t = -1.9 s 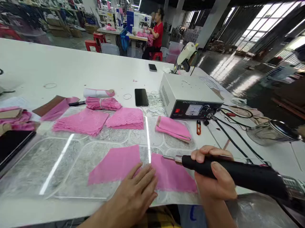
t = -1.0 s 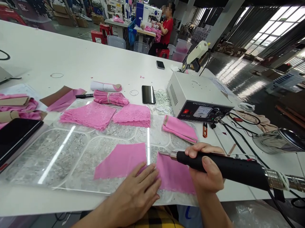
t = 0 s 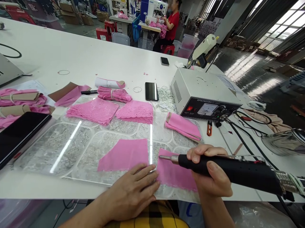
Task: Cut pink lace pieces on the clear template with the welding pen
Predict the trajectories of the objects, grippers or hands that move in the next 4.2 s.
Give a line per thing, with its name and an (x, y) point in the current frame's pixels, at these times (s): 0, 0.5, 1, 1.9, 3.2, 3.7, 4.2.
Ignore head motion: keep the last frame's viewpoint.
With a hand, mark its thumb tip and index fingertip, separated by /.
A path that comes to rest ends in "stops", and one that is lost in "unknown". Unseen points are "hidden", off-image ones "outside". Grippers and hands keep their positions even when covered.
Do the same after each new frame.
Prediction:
black welding pen: (231, 172) (233, 175) (244, 173) (247, 171) outside (258, 185) (224, 170)
layered pink lace panel: (175, 172) (175, 172) (175, 172) (175, 172) (175, 172) (171, 159) (148, 149)
left hand: (157, 195)/(162, 185) (156, 195)/(162, 187) (155, 196)/(162, 185) (153, 193)/(162, 183) (166, 196)/(173, 192) (197, 182)/(199, 181) (128, 145)/(129, 147)
right hand: (208, 162)/(208, 156) (215, 170)/(210, 159) (223, 165)/(219, 157) (221, 160)/(222, 154) (290, 190)/(290, 180) unknown

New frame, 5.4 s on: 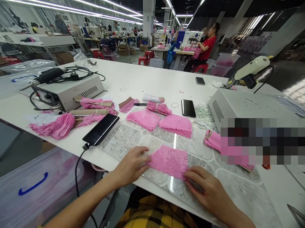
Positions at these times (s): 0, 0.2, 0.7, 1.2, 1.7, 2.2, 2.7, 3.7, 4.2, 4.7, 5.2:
layered pink lace panel: (169, 161) (169, 160) (157, 104) (144, 117) hidden hidden hidden hidden hidden hidden hidden
layered pink lace panel: (168, 163) (168, 162) (157, 105) (144, 119) hidden hidden hidden hidden hidden hidden hidden
pink lace piece: hidden hidden hidden hidden (174, 121) (173, 121) (172, 121) (171, 121) (171, 117) (170, 101) (169, 122)
left hand: (148, 164)/(152, 160) (148, 159)/(151, 162) (145, 102)/(145, 100) (137, 113)/(137, 114) (168, 125)/(168, 122) (169, 120)/(168, 118) (167, 121)/(165, 118) (166, 118)/(163, 116) (168, 107)/(165, 104) (179, 84)/(175, 82) (177, 107)/(171, 109)
right hand: (187, 180)/(183, 176) (188, 173)/(187, 177) (169, 107)/(169, 111) (166, 122)/(163, 122) (182, 128)/(179, 127) (176, 125)/(179, 125) (176, 123)/(178, 124) (176, 127)/(171, 126) (166, 129)/(162, 125) (173, 120)/(172, 112) (176, 123)/(176, 125)

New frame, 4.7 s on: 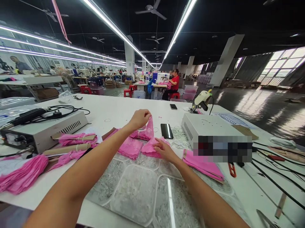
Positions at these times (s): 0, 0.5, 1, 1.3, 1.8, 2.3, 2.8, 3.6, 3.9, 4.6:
pink lace piece: (150, 129) (151, 149) (147, 179) (148, 188) (146, 187) stops
pink lace piece: hidden hidden hidden hidden (155, 148) (155, 148) (151, 148) (150, 148) (155, 146) (174, 145)
left hand: (152, 117)/(150, 115) (153, 135)/(149, 137) (132, 178)/(133, 182) (132, 194)/(139, 191) (148, 153)/(148, 150) (148, 152)/(148, 148) (149, 149)/(149, 145) (149, 148)/(148, 144) (152, 149)/(151, 145) (172, 153)/(168, 147)
right hand: (155, 146)/(153, 138) (156, 149)/(157, 151) (163, 181)/(157, 181) (165, 186)/(162, 191) (156, 152)/(154, 151) (156, 152)/(156, 153) (152, 151)/(152, 150) (150, 146)/(150, 147) (156, 138)/(158, 141) (178, 134)/(181, 136)

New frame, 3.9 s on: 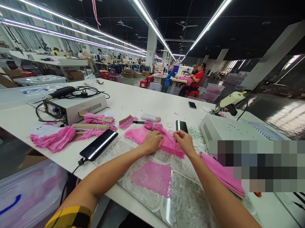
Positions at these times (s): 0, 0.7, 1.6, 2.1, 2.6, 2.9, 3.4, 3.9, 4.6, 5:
pink lace piece: (170, 139) (192, 144) (215, 215) (213, 214) (213, 214) (213, 214) (213, 214) (213, 214) hidden hidden
plain pink fabric piece: hidden hidden hidden hidden (222, 168) (217, 164) (219, 163) (218, 213) (216, 210) (216, 209)
left hand: (165, 142)/(164, 138) (186, 150)/(183, 144) (196, 214)/(195, 211) (204, 166)/(203, 166) (208, 162)/(208, 156) (209, 159)/(208, 154) (217, 163)/(213, 159) (197, 202)/(197, 209) (197, 209)/(193, 214) (196, 208)/(195, 213)
right hand: (173, 132)/(173, 136) (201, 133)/(202, 136) outside (267, 219)/(263, 223) (254, 187)/(248, 187) (238, 177)/(232, 177) (233, 175)/(228, 174) outside outside (215, 226)/outside

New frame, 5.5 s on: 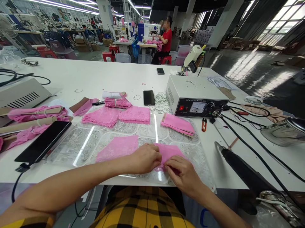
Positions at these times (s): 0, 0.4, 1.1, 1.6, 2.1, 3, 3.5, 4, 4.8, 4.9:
black welding pen: (245, 174) (245, 174) (245, 174) (245, 174) (245, 174) hidden hidden hidden (303, 221) (292, 213)
plain pink fabric piece: (168, 154) (167, 155) (183, 157) stops
plain pink fabric piece: hidden hidden (125, 149) (133, 152) (123, 150) (120, 146) (119, 144) stops
left hand: (159, 162)/(158, 166) (157, 161)/(158, 166) (140, 136)/(144, 148) (128, 147)/(126, 154) (110, 145)/(113, 149) (123, 157)/(125, 150) unknown
right hand: (167, 165)/(165, 171) (174, 165)/(169, 165) (136, 150)/(126, 152) (150, 146)/(148, 148) (136, 137)/(133, 139) unknown

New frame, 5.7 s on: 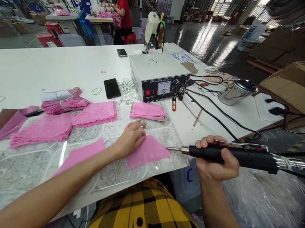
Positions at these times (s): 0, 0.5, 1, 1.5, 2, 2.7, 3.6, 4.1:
black welding pen: (234, 158) (235, 158) (238, 160) (240, 160) (245, 165) (245, 164) (250, 164) (249, 164)
left hand: (144, 135)/(143, 139) (143, 136)/(142, 140) (143, 136)/(143, 140) (153, 151)/(157, 147) (156, 159)/(162, 153) (156, 160)/(163, 151) stops
right hand: (223, 149)/(216, 141) (225, 151)/(219, 141) (229, 155)/(222, 145) (230, 155)/(223, 146) (235, 159)/(225, 147) (235, 159)/(224, 149) (235, 162)/(223, 149) (228, 159)/(221, 151)

